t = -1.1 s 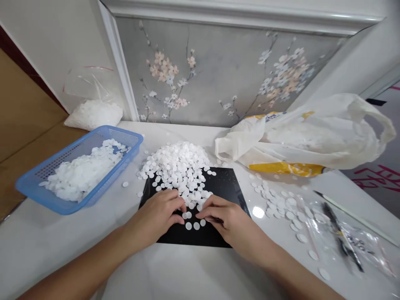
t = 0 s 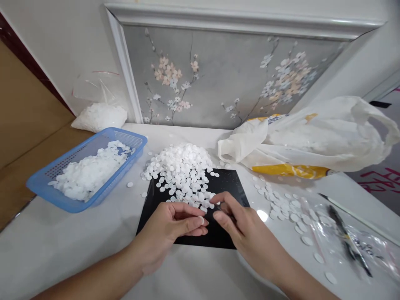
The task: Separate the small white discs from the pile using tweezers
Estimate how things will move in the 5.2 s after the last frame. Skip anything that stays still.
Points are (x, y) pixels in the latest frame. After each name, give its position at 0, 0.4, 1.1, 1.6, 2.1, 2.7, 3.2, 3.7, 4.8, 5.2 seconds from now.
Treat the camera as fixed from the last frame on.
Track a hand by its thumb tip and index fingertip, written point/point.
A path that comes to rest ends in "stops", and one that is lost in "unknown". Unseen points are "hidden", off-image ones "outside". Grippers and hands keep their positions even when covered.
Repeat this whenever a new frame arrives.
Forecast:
small metal tweezers (snips): (224, 213) (207, 213) (204, 214) (204, 214) (206, 215) (203, 217) (208, 214) hidden (218, 212) (215, 208)
small white disc: (202, 220) (197, 214) (198, 212) (198, 212) (197, 213) (197, 216) (196, 218) hidden hidden hidden
left hand: (205, 216)/(203, 213) (200, 208)/(200, 209) (201, 210)/(197, 211) (201, 210)/(198, 212) (200, 210)/(200, 212) (202, 216)/(203, 218) (199, 214)/(200, 214) (176, 188)/(177, 187) (181, 197)/(179, 198) (187, 217)/(187, 219)
right hand: (216, 206)/(209, 208) (215, 220)/(200, 200) (212, 222)/(199, 203) (214, 223)/(199, 203) (217, 221)/(202, 203) (216, 226)/(199, 207) (218, 223)/(199, 210) unknown

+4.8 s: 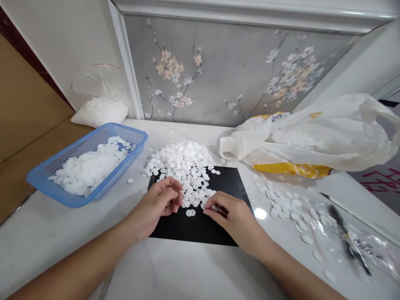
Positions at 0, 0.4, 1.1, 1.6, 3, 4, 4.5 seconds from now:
small metal tweezers (snips): (219, 209) (215, 205) (218, 200) (217, 201) (227, 193) (220, 206) (227, 192)
left hand: (181, 194)/(179, 195) (187, 213)/(187, 215) (187, 206)/(188, 201) (192, 215)/(191, 214) (190, 197)/(195, 200) (184, 211)/(193, 215) (192, 205)/(199, 210)
right hand: (208, 207)/(209, 212) (209, 205)/(212, 214) (212, 202)/(225, 211) (211, 202)/(224, 211) (218, 203)/(221, 204) (212, 209)/(213, 212) (219, 197)/(219, 198)

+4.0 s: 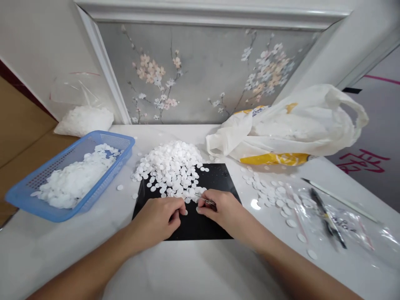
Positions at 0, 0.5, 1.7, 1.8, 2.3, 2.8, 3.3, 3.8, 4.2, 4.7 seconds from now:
small metal tweezers (snips): (210, 204) (215, 190) (188, 213) (172, 216) (203, 203) (207, 195) (191, 210) stops
left hand: (175, 213)/(184, 216) (182, 206)/(190, 210) (177, 197)/(181, 218) (179, 205)/(173, 220) (182, 205)/(189, 205) (187, 207)/(187, 208) (185, 206)/(188, 210) (188, 209)/(188, 215) (188, 208)/(188, 215) (187, 210)/(185, 217)
right hand: (202, 208)/(204, 211) (208, 196)/(207, 196) (181, 218)/(183, 224) (177, 225)/(175, 230) (182, 205)/(194, 210) (204, 195)/(195, 193) (197, 215)/(186, 198) (197, 216)/(185, 200) (197, 218)/(186, 201) (197, 219)/(186, 203)

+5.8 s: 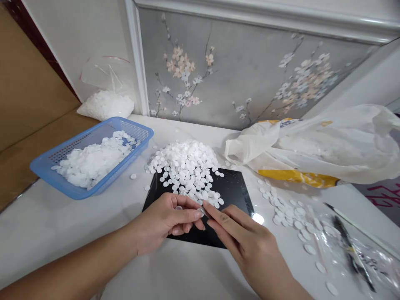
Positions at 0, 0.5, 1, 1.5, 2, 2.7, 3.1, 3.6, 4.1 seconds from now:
small metal tweezers (snips): (208, 215) (208, 215) (252, 234) (225, 205) (229, 204) (224, 202) (222, 214) (223, 211) (219, 214)
small white disc: (201, 212) (201, 213) (194, 203) hidden hidden hidden hidden hidden hidden
left hand: (204, 213)/(203, 216) (206, 214)/(204, 218) (198, 203)/(195, 212) (186, 184)/(189, 188) (191, 203)/(190, 204) (193, 203)/(191, 212) (188, 208)/(193, 213) (185, 216)/(184, 224) (191, 216)/(186, 224)
right hand: (215, 224)/(203, 204) (217, 223)/(204, 205) (223, 218)/(236, 244) (220, 199)/(214, 203) (218, 198)/(213, 204) (218, 197)/(212, 203) (211, 211)/(206, 215) (215, 210)/(214, 217) (211, 213)/(207, 216)

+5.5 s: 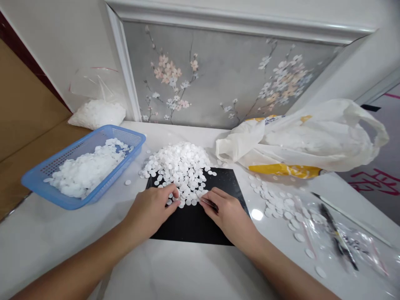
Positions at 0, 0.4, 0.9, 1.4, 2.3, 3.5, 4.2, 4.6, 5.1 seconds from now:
small metal tweezers (snips): (209, 203) (217, 205) (225, 195) (211, 204) (219, 213) (217, 203) (222, 205) (214, 211) (225, 201)
left hand: (178, 200)/(176, 202) (178, 202)/(176, 209) (188, 211)/(182, 217) (185, 204)/(186, 204) (181, 197)/(187, 204) (181, 202)/(179, 204) (184, 205)/(191, 207) (187, 208)/(193, 211) (186, 200)/(184, 207)
right hand: (203, 202)/(201, 209) (204, 208)/(206, 217) (211, 201)/(213, 201) (204, 204)/(201, 207) (206, 212)/(203, 216) (206, 202)/(208, 207) (214, 209)/(213, 214) (207, 214)/(207, 217) (216, 206)/(213, 205)

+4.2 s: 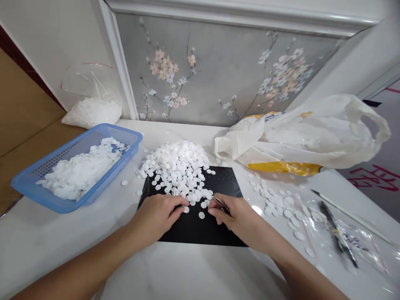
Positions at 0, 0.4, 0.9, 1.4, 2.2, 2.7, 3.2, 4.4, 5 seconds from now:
small metal tweezers (snips): (221, 205) (213, 211) (223, 200) (221, 202) (225, 197) (226, 195) (223, 198) (214, 208) (221, 204)
left hand: (181, 206)/(189, 207) (185, 209)/(191, 211) (184, 201)/(182, 208) (185, 210)/(185, 216) (174, 188)/(166, 206) (183, 209)/(180, 207) (182, 214)/(181, 215) (189, 210)/(191, 218) (195, 219)/(196, 212)
right hand: (213, 209)/(212, 214) (206, 214)/(205, 218) (215, 207)/(211, 205) (209, 198)/(206, 203) (207, 200)/(215, 207) (210, 196)/(216, 203) (212, 200)/(209, 203) (206, 206)/(205, 211) (203, 207)/(208, 213)

